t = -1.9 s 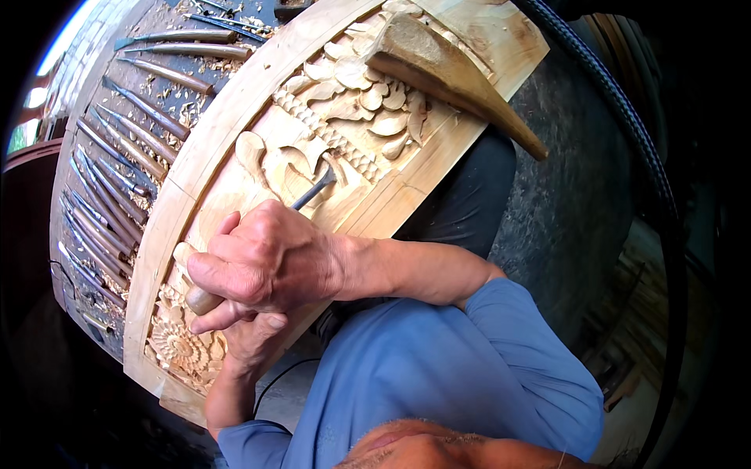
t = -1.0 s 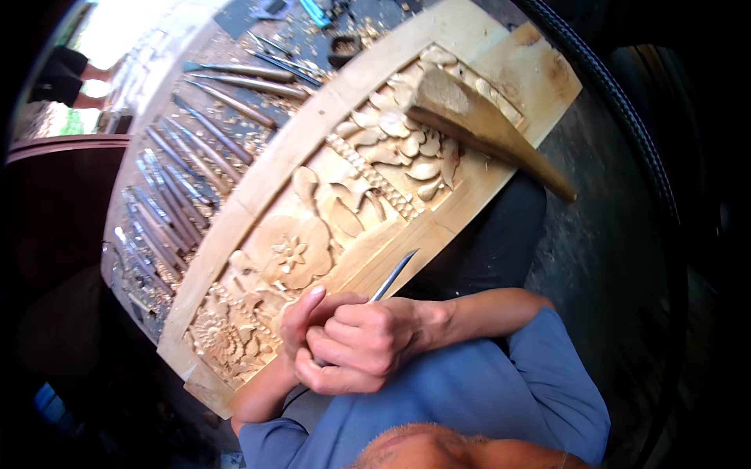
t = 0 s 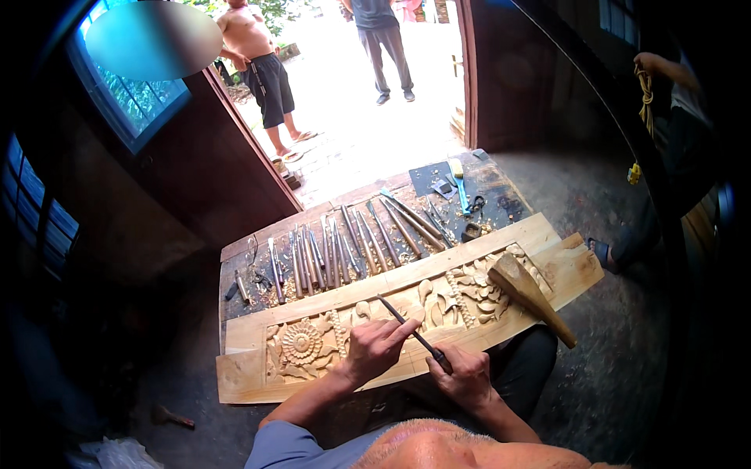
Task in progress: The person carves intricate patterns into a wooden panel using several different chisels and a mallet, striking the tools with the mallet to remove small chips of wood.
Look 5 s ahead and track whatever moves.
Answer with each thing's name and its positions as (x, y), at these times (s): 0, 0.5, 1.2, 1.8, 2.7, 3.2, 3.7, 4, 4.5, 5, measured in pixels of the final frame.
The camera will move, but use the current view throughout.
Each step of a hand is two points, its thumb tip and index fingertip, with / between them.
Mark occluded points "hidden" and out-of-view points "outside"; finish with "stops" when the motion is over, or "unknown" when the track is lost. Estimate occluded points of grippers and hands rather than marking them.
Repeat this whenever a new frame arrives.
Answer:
gouge with short thick wooden handle: (414, 333) (390, 298) (375, 236) (387, 237) (407, 238) hidden hidden hidden hidden (394, 230)
long slim chisel with brown handle: (400, 226) (400, 226) (400, 226) (400, 226) (407, 225) (410, 224) (458, 195) (459, 198) (447, 194) (465, 372)
left hand: (404, 332)/(414, 320) (394, 295)/(400, 285) (384, 226)/(388, 223) (388, 226)/(387, 224) (398, 232)/(409, 229) (396, 223)/(407, 217) (454, 198)/(458, 190) (455, 199)/(458, 196) (453, 209)/(453, 201) (463, 384)/(495, 372)
right hand: (428, 360)/(435, 350) (428, 359)/(440, 339) (532, 345)/(532, 346) (532, 344)/(531, 346) (531, 345)/(531, 347) (528, 343)/(529, 345) (530, 344)/(531, 347) (531, 344)/(530, 347) (533, 336)/(537, 333) (531, 307)/(544, 279)

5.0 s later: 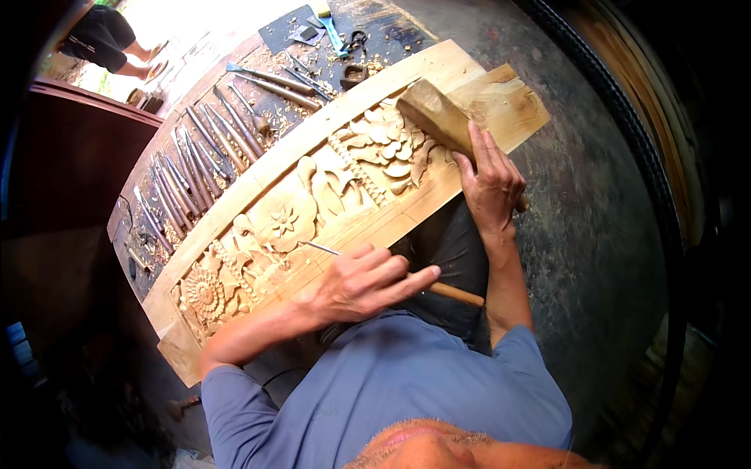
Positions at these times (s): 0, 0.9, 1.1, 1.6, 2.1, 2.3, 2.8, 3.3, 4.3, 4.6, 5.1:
left hand: (397, 285)/(433, 266) (435, 312)/(421, 266) (432, 308)/(409, 266) (433, 290)/(403, 259) (430, 273)/(401, 257) (427, 268)/(401, 256) (436, 260)/(401, 252) (438, 268)/(404, 254) (376, 270)/(388, 242) (377, 262)/(386, 233) (377, 269)/(386, 234)
right hand: (460, 158)/(471, 123) (417, 305)/(424, 271) (407, 299)/(413, 274) (405, 288)/(404, 272) (405, 291)/(403, 269) (404, 291)/(402, 268) (402, 289)/(403, 268) (414, 285)/(411, 266) (397, 304)/(398, 279) (390, 301)/(394, 274) (397, 297)/(392, 270)

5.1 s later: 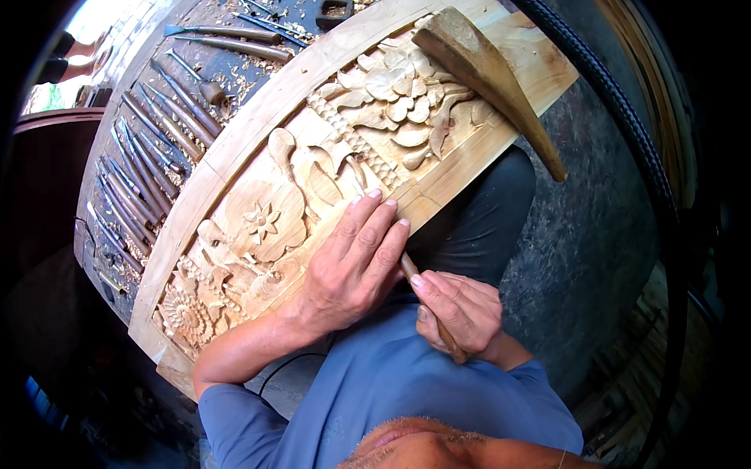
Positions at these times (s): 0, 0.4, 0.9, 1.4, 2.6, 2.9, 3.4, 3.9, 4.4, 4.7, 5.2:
long slim chisel with brown handle: (405, 258) (402, 255) (404, 261) (402, 258) (405, 260) (407, 259) (407, 253) (410, 254) (413, 252) (416, 252) (419, 249)
right hand: (421, 298)/(419, 275) (422, 292)/(416, 270) (421, 298)/(418, 274) (423, 298)/(416, 274) (421, 299)/(418, 275) (422, 296)/(417, 273) (426, 291)/(419, 271) (427, 295)/(423, 279) (434, 292)/(432, 265) (439, 288)/(433, 263) (445, 282)/(438, 260)

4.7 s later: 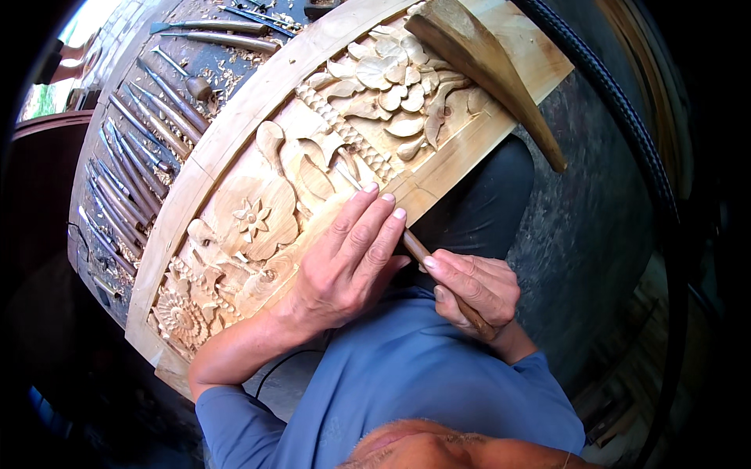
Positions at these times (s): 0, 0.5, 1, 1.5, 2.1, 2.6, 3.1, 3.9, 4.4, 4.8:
long slim chisel with brown handle: (413, 246) (416, 243) (424, 230) (426, 222) (420, 235) (419, 231) (431, 223) (398, 255) (401, 249) (405, 238)
right hand: (438, 283)/(431, 258) (444, 276)/(436, 255) (451, 262)/(441, 238) (463, 270)/(456, 245) (453, 267)/(443, 248) (452, 264)/(441, 241) (469, 280)/(461, 239) (411, 297)/(410, 273) (416, 286)/(411, 267) (417, 272)/(416, 255)

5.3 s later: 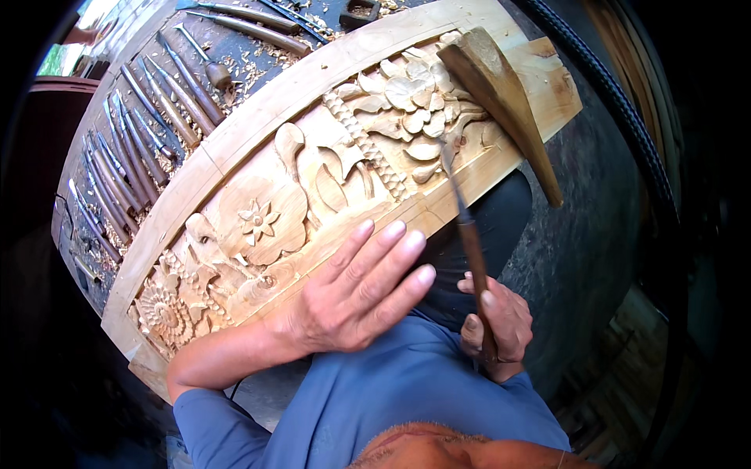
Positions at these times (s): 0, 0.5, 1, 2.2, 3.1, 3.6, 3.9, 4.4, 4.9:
long slim chisel with brown handle: (469, 238) (411, 266) (413, 264) (413, 264) (418, 262) (416, 264) (415, 263) (416, 256) (437, 242)
left hand: (395, 286)/(421, 254) (390, 274)/(396, 225) (390, 273)/(394, 221) (396, 278)/(395, 221) (394, 271)/(396, 224) (390, 270)/(392, 221) (391, 270)/(392, 221) (394, 273)/(390, 216) (398, 287)/(409, 244)
right hand: (456, 309)/(465, 287) (432, 303)/(428, 284) (433, 305)/(430, 283) (431, 303)/(428, 283) (439, 302)/(438, 283) (437, 299)/(432, 281) (436, 297)/(431, 279) (440, 291)/(435, 271) (463, 298)/(465, 270)

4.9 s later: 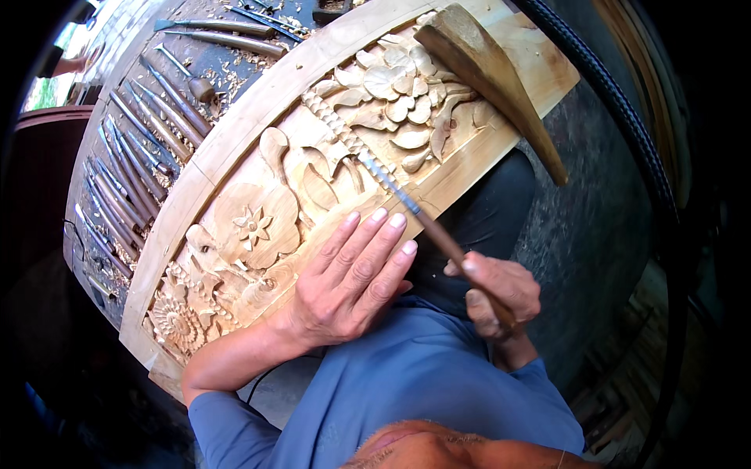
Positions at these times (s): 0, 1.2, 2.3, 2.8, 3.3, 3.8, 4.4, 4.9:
long slim chisel with brown handle: (435, 232) (485, 224) (396, 296) (392, 296) (384, 290) (390, 277) (396, 272) (400, 266)
left hand: (399, 281)/(405, 237) (399, 290)/(422, 265) (392, 258)/(391, 232) (390, 255)/(388, 229) (375, 259)/(380, 233) (376, 257)/(382, 228) (381, 244)/(387, 211) (376, 244)/(388, 208)
right hand: (466, 289)/(465, 260) (480, 308)/(485, 268) (371, 369)/(403, 307) (360, 370)/(396, 307) (355, 353)/(390, 303) (378, 324)/(395, 293) (397, 311)/(401, 286) (408, 305)/(406, 283)

